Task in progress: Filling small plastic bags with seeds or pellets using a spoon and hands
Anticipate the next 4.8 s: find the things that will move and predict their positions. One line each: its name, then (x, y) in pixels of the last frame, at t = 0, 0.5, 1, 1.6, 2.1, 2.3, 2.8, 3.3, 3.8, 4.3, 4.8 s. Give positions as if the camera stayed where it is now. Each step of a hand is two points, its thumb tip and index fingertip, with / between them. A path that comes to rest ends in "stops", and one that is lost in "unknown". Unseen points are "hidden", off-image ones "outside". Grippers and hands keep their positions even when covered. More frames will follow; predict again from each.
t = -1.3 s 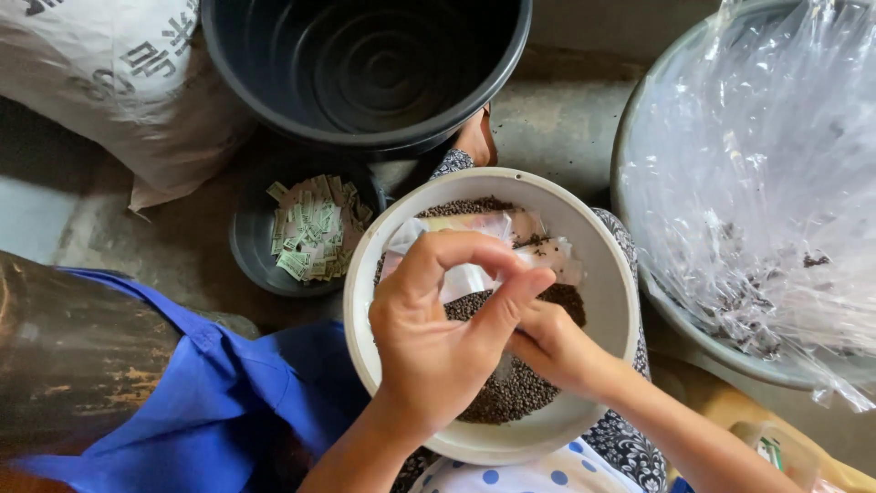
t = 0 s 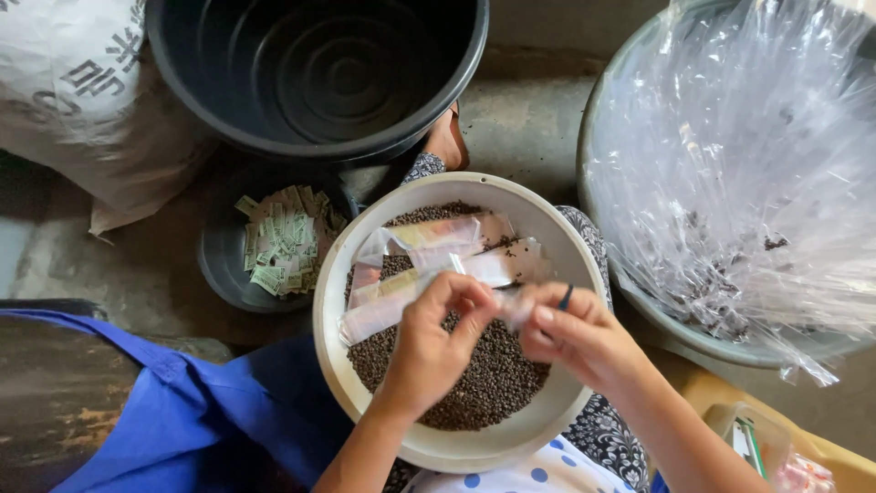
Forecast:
small blue spoon: (563, 303) (547, 324) (580, 345) (612, 281) (489, 308) (523, 298) hidden hidden hidden hidden (707, 266)
narrow clear plastic bag: (508, 304) (502, 318) (469, 250) hidden hidden hidden hidden hidden hidden hidden hidden
narrow clear plastic bag: hidden hidden hidden (492, 278) (429, 356) (483, 365) (463, 309) (490, 298) (495, 295) (509, 316) hidden
left hand: (496, 311)/(490, 307) (501, 305)/(502, 307) (418, 186)/(426, 194) (523, 272)/(522, 269) (466, 366)/(395, 339) (498, 385)/(474, 371) (524, 305)/(481, 283) (463, 268)/(471, 257) (492, 290)/(487, 275) (519, 312)/(514, 321) (539, 288)/(546, 282)
right hand: (543, 317)/(521, 314) (509, 325)/(510, 345) (548, 329)/(537, 324) (639, 245)/(610, 256) (493, 345)/(488, 339) (526, 270)/(517, 295) (503, 339)/(494, 329) (523, 349)/(519, 344) (506, 313)/(499, 315) (520, 312)/(509, 291) (691, 260)/(697, 259)

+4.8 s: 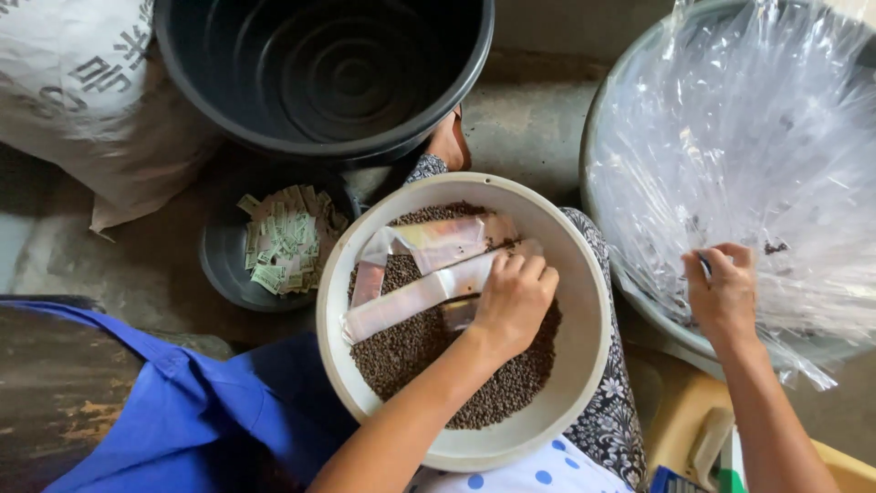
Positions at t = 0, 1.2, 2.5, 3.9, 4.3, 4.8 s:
small blue spoon: (704, 264) (511, 283) (655, 285) (600, 376) (716, 270) (638, 283)
narrow clear plastic bag: (463, 312) (451, 352) (553, 278) (500, 281) hidden hidden
left hand: (538, 286)/(544, 281) (496, 403)/(445, 390) (508, 321)/(513, 328) (433, 212)/(446, 213) (527, 282)/(532, 285) (513, 390)/(489, 368)
right hand: (688, 258)/(694, 257) (514, 304)/(489, 294) (606, 263)/(603, 271) (560, 354)/(556, 360) (699, 263)/(708, 255) (488, 342)/(480, 335)

